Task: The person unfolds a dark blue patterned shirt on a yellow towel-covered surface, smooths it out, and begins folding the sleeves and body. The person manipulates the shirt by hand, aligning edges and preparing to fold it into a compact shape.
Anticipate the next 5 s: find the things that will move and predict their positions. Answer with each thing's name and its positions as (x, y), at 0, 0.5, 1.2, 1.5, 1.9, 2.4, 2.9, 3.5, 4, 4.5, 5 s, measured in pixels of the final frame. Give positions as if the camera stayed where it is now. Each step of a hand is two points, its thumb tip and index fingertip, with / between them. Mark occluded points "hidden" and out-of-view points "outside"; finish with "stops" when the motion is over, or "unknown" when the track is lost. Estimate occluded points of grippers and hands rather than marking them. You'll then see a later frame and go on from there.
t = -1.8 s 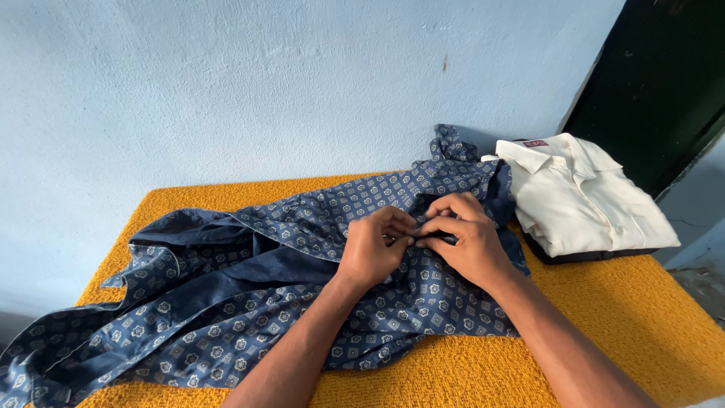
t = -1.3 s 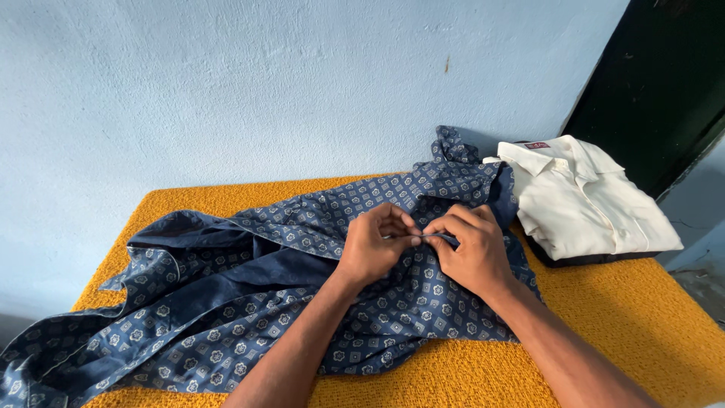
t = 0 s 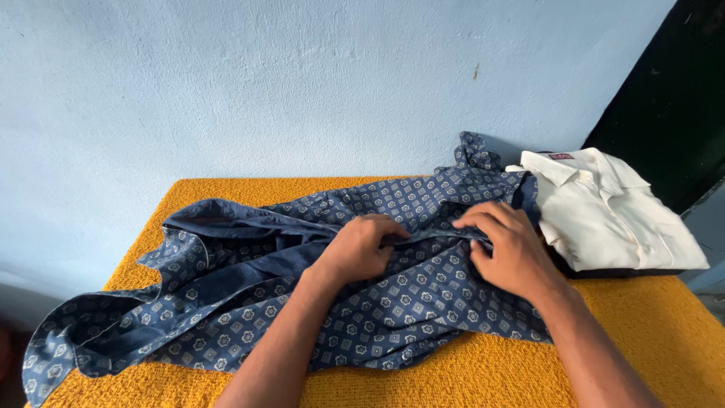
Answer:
dark blue patterned shirt: (308, 255) (315, 263) (313, 257) (314, 259) (309, 258) (310, 259) (316, 264) (317, 262) (319, 263) (315, 263) (335, 273)
left hand: (387, 248)/(403, 235) (403, 242)/(402, 231) (402, 244)/(395, 242) (403, 240)/(398, 235) (399, 238)/(406, 233) (403, 250)/(406, 237) (400, 241)/(401, 229) (411, 237)/(413, 223) (405, 240)/(412, 215) (403, 242)/(403, 238) (346, 245)/(357, 234)
right hand: (470, 238)/(462, 224) (427, 274)/(414, 272) (414, 263)/(411, 259) (408, 257)/(407, 248) (416, 247)/(415, 243) (417, 249)/(416, 244) (418, 242)/(421, 233) (420, 235)/(428, 234) (420, 239)/(421, 233) (418, 242)/(419, 235) (402, 241)/(399, 232)

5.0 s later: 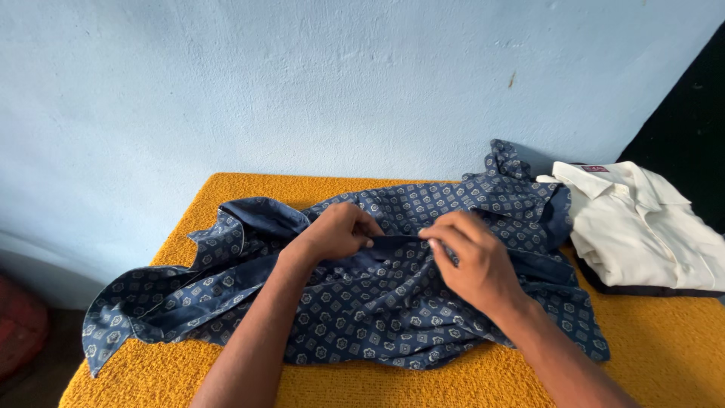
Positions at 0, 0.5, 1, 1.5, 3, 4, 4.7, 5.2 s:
dark blue patterned shirt: (357, 272) (360, 277) (357, 279) (361, 278) (364, 280) (379, 278) (393, 277) (397, 277)
left hand: (368, 245)/(380, 235) (378, 246)/(393, 229) (379, 246)/(387, 224) (380, 234)/(383, 210) (388, 242)/(391, 219) (385, 228)/(390, 218) (394, 229)/(397, 220) (396, 241)/(394, 232)
right hand: (427, 245)/(424, 236) (403, 278)/(394, 273) (399, 284)/(397, 279) (395, 247)/(398, 243) (396, 249)/(398, 242) (400, 235)/(404, 227) (409, 233)/(412, 224) (411, 239)/(413, 225)

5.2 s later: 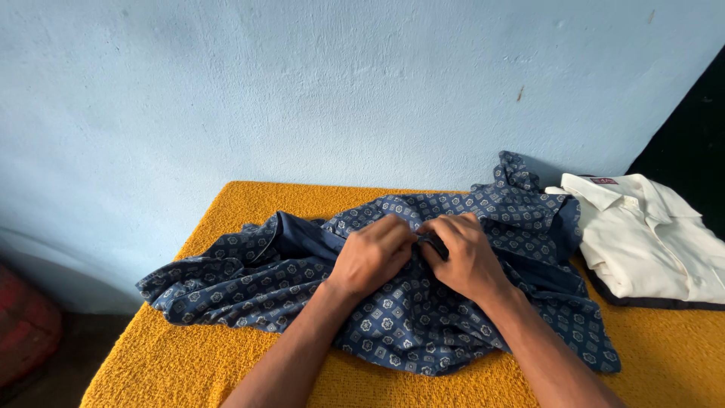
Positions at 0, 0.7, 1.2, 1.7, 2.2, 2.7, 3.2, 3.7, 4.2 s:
dark blue patterned shirt: (410, 283) (406, 263) (407, 268) (400, 281) (412, 276) stops
left hand: (409, 248)/(407, 239) (358, 235)/(360, 224) (352, 239)/(353, 228) (345, 230)/(348, 218) (382, 250)/(381, 246) (372, 247)/(371, 240) (370, 248)/(375, 233) (369, 248)/(374, 233) (368, 249)/(368, 232)
right hand: (423, 246)/(425, 233) (378, 329)/(378, 316) (376, 283)/(377, 249) (407, 248)/(403, 242) (389, 280)/(391, 276) (380, 259)/(380, 254) (382, 262)/(382, 255) (381, 265)/(383, 260) (379, 267)/(384, 263)

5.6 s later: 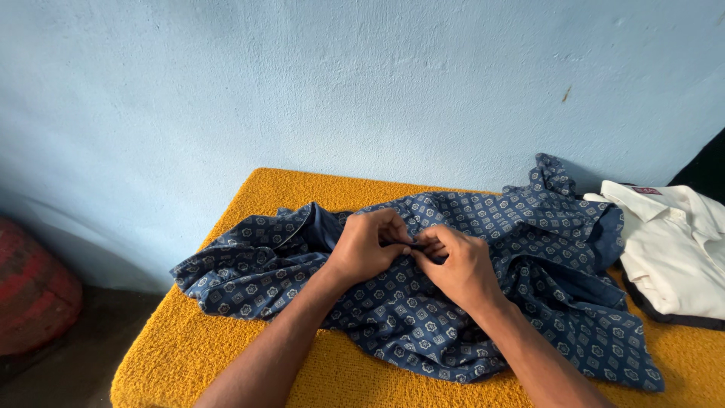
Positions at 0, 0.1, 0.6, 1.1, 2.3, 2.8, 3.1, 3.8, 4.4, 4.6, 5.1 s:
dark blue patterned shirt: (436, 289) (433, 293) (439, 291) (447, 279) (453, 274) (458, 274) (457, 275) (461, 275) stops
left hand: (405, 249)/(403, 236) (404, 247)/(400, 236) (402, 250)/(401, 247) (362, 237)/(368, 228) (360, 238)/(369, 225) (371, 236)/(379, 224) (370, 238)/(376, 225) (371, 251)/(375, 233) (375, 248)/(378, 226) (374, 242)/(379, 222) (380, 241)/(389, 226)
right hand: (414, 253)/(418, 240) (415, 250)/(418, 236) (419, 254)/(421, 252) (378, 260)/(371, 251) (367, 260)/(373, 257) (376, 254)/(383, 251) (377, 249)/(384, 245) (378, 249)/(384, 247) (382, 256)/(387, 247) (386, 249)/(388, 238) (389, 241)/(401, 239)

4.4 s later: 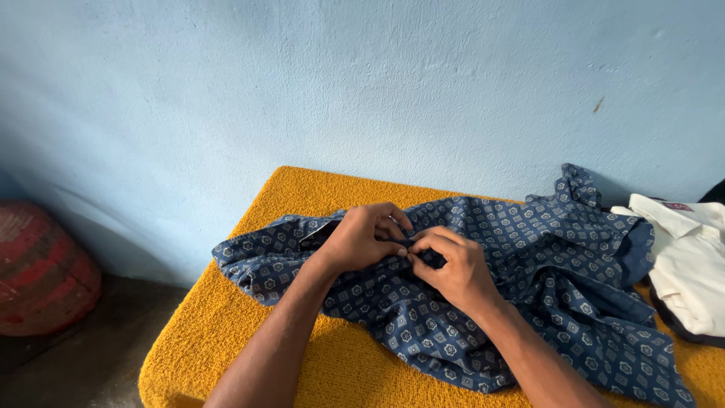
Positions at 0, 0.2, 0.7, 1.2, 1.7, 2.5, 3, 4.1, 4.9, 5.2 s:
dark blue patterned shirt: (492, 283) (494, 283) (493, 280) (496, 282) (495, 283) (485, 279) (465, 267) (470, 271) (464, 274) (464, 273)
left hand: (402, 252)/(405, 229) (402, 245)/(408, 226) (409, 245)/(418, 230) (403, 245)/(407, 241) (388, 238)/(398, 233) (305, 212)/(279, 194) (321, 282)/(317, 256) (321, 274)/(298, 266) (320, 251)/(324, 229) (321, 251)/(319, 249)
right hand: (409, 260)/(415, 251) (413, 253)/(417, 243) (416, 246)/(429, 244) (415, 253)/(423, 253) (413, 253)/(421, 251) (416, 263)/(411, 256) (354, 236)/(359, 227) (357, 228)/(356, 235) (337, 245)/(340, 240) (340, 249)/(342, 245)

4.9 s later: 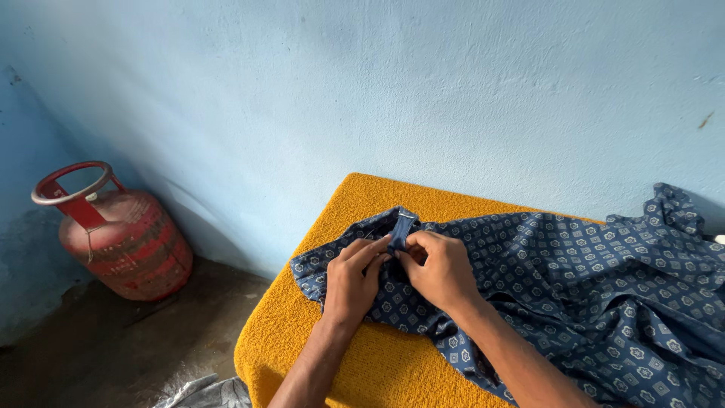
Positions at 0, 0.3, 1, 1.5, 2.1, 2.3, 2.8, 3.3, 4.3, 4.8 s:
left hand: (383, 256)/(388, 236) (384, 257)/(383, 255) (403, 242)/(410, 230) (409, 250)/(401, 240) (402, 253)/(407, 240) (397, 256)/(401, 248) (401, 258)/(407, 250) (404, 259)/(409, 250) (399, 253)/(403, 245) (353, 259)/(346, 247)
right hand: (400, 252)/(403, 247) (402, 256)/(404, 252) (409, 252)/(414, 251) (410, 259)/(415, 253) (411, 262)/(414, 254) (411, 260)/(410, 252) (412, 263)/(410, 257) (412, 260)/(412, 254) (419, 249)/(412, 243) (486, 253)/(491, 240)

